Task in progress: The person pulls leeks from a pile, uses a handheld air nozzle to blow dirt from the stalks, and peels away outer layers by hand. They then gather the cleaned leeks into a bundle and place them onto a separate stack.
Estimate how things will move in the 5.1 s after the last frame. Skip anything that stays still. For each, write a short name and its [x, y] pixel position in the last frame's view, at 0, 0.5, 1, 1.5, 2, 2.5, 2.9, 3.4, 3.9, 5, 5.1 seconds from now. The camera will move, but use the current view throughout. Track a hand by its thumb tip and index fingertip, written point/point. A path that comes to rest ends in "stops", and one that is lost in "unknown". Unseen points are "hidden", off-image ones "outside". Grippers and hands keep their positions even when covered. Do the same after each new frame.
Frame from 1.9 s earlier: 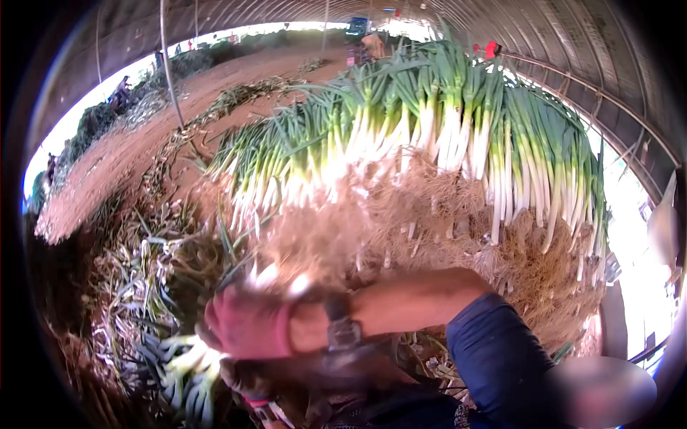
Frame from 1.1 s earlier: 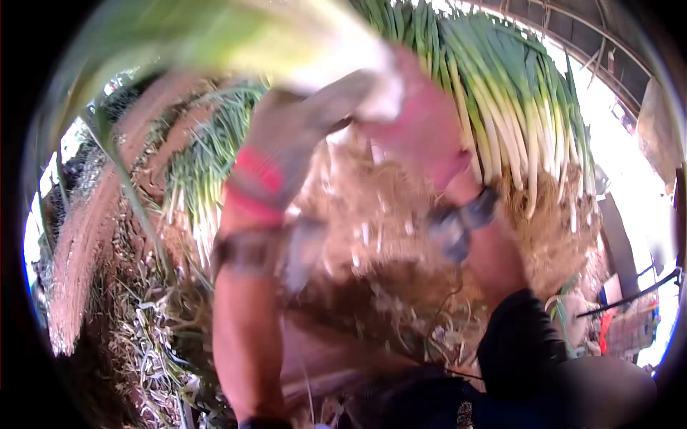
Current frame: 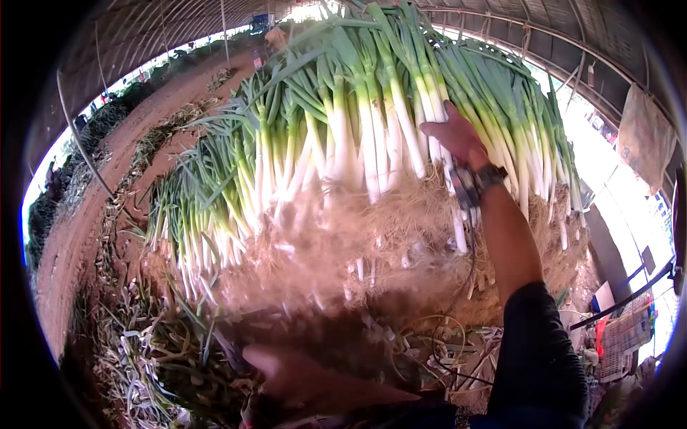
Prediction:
handheld air nozzle: hidden hidden hidden hidden hidden [346, 388] [349, 383] [357, 389] [265, 349] outside outside
left hand: [254, 389]/[259, 390] [248, 401]/[253, 402] outside outside outside outside outside outside outside unknown
right hand: [426, 128]/[451, 102] [414, 140]/[434, 117] [315, 355]/[314, 342] [353, 375]/[354, 368] [359, 373]/[357, 368] [358, 386]/[363, 381] [353, 376]/[359, 370] [355, 383]/[356, 374] [266, 350]/[271, 350] outside outside

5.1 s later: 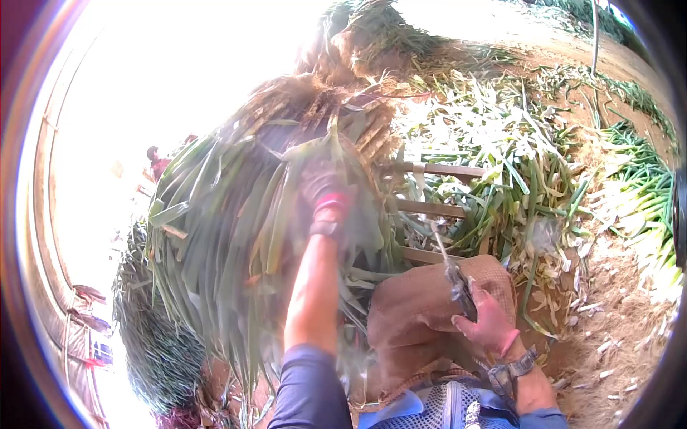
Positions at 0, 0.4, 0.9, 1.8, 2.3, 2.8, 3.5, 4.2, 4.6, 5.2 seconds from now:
handheld air nozzle: [458, 285] [462, 296] [467, 294] [462, 293] [457, 295] [459, 300] stops
unpeeled leek: hidden hidden hidden hidden hidden hidden hidden [346, 184] [343, 190] [532, 180]
left hand: [354, 182]/[327, 161] [354, 203]/[337, 181] [298, 207]/[272, 196] [310, 203]/[289, 194] [338, 231]/[306, 211] [337, 207]/[319, 195] [348, 192]/[330, 181] [326, 228]/[328, 218] [324, 228]/[332, 218] [499, 209]/[505, 188]
right hand: [455, 317]/[473, 277] [459, 325]/[475, 286] [462, 319]/[472, 286] [458, 320]/[466, 286] [454, 320]/[463, 285] [458, 325]/[469, 289] [459, 326]/[469, 290] [461, 328]/[472, 289] stops

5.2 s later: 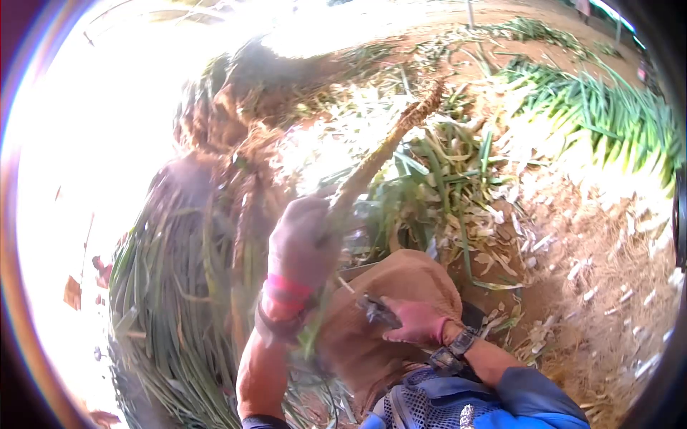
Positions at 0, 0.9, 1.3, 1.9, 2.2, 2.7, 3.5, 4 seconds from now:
handheld air nozzle: [376, 310] [378, 310] [376, 308] [371, 251] [335, 134] [390, 221] [374, 259] [365, 253]
unpeeled leek: [354, 188] [367, 194] [336, 186] [321, 190] [315, 191] hidden hidden hidden
thin leek: hidden [377, 225] [356, 208] [337, 252] [338, 256] stops
thick long leek: hidden [261, 256] [261, 256] [261, 256] [261, 256] [283, 297] [328, 298] [328, 298]
left hand: [329, 231]/[328, 209] [359, 214]/[354, 204] [337, 205]/[334, 201] [335, 239]/[329, 240] [327, 253]/[311, 242] [347, 268]/[340, 269] [367, 268]/[357, 265] [362, 265]/[357, 265]
right hand: [386, 332]/[387, 293] [390, 334]/[387, 297] [391, 330]/[385, 294] [382, 268]/[383, 255] [344, 158]/[350, 150] [395, 240]/[399, 228] [391, 272]/[380, 247] [381, 262]/[370, 237]

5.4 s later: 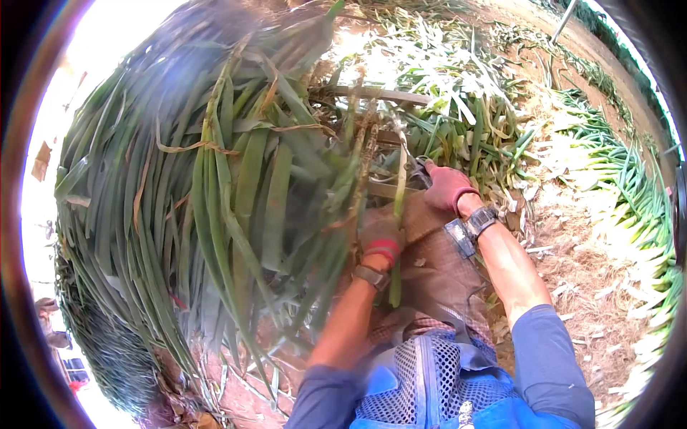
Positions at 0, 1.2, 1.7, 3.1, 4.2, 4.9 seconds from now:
handheld air nozzle: [421, 173] [407, 266] [401, 220] [401, 200] [419, 181] [440, 236]
thick long leek: [355, 209] [358, 213] [356, 213] [358, 208] [356, 200] [356, 189]
left hand: [404, 228]/[392, 219] [358, 229]/[346, 222] [367, 233]/[340, 228] [366, 233]/[339, 226] [374, 224]/[348, 216] [391, 201]/[377, 205]
right hand: [435, 187]/[434, 169] [420, 294]/[421, 245] [407, 243]/[410, 207] [407, 220]/[412, 190] [423, 200]/[426, 171] [452, 268]/[453, 225]

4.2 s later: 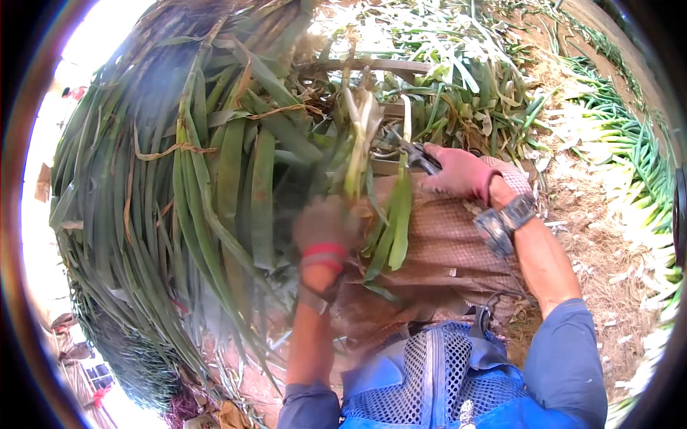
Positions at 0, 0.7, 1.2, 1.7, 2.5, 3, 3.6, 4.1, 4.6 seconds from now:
handheld air nozzle: [420, 158] [445, 220] [434, 199] [421, 183] [430, 173] [433, 181] [439, 206] [440, 195] [424, 199]
thin leek: [405, 161] [393, 164] [386, 157] [382, 140] hidden hidden hidden hidden hidden
thick long leek: [352, 182] [354, 170] [353, 170] [358, 158] [357, 173] [361, 173] [362, 169] [415, 208] [353, 182]
left hand: [372, 209]/[343, 202] [390, 181]/[376, 185] [377, 176]/[374, 186] [384, 165]/[380, 172] [363, 193]/[346, 178] [377, 195]/[363, 181] [371, 188]/[352, 183] [418, 226]/[402, 225] [361, 191]/[340, 176]
right hand: [425, 180]/[428, 146] [458, 257]/[459, 207] [446, 227]/[446, 187] [437, 199]/[421, 157] [438, 198]/[441, 154] [441, 210]/[443, 163] [447, 235]/[443, 188] [448, 228]/[450, 178] [433, 225]/[433, 178]

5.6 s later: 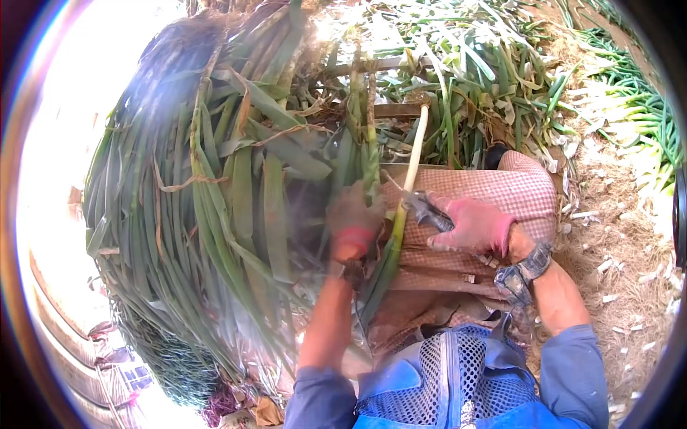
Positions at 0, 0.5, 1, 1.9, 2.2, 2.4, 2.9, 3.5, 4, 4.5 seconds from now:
handheld air nozzle: [426, 210] [420, 203] [421, 210] [425, 221] [416, 206] [408, 179] [392, 133] [392, 142] [425, 211] [422, 180]
slender leafy leek: [372, 166] [367, 167] [366, 167] [368, 174] [367, 172] [367, 170] [362, 160] [356, 157] [375, 177] [415, 214]
left hand: [381, 195]/[362, 180] [366, 188]/[360, 190] [359, 180]/[356, 184] [365, 196]/[365, 194] [366, 195]/[363, 185] [365, 195]/[359, 182] [353, 196]/[353, 175] [349, 187]/[356, 178] [371, 200]/[359, 183] [425, 265]/[419, 244]
right hand: [436, 233]/[435, 190] [430, 227]/[425, 188] [428, 239]/[425, 195] [434, 248]/[431, 193] [422, 233]/[423, 189] [413, 202]/[414, 164] [398, 155]/[400, 124] [402, 161]/[403, 133] [437, 237]/[435, 185] [433, 204]/[433, 156]

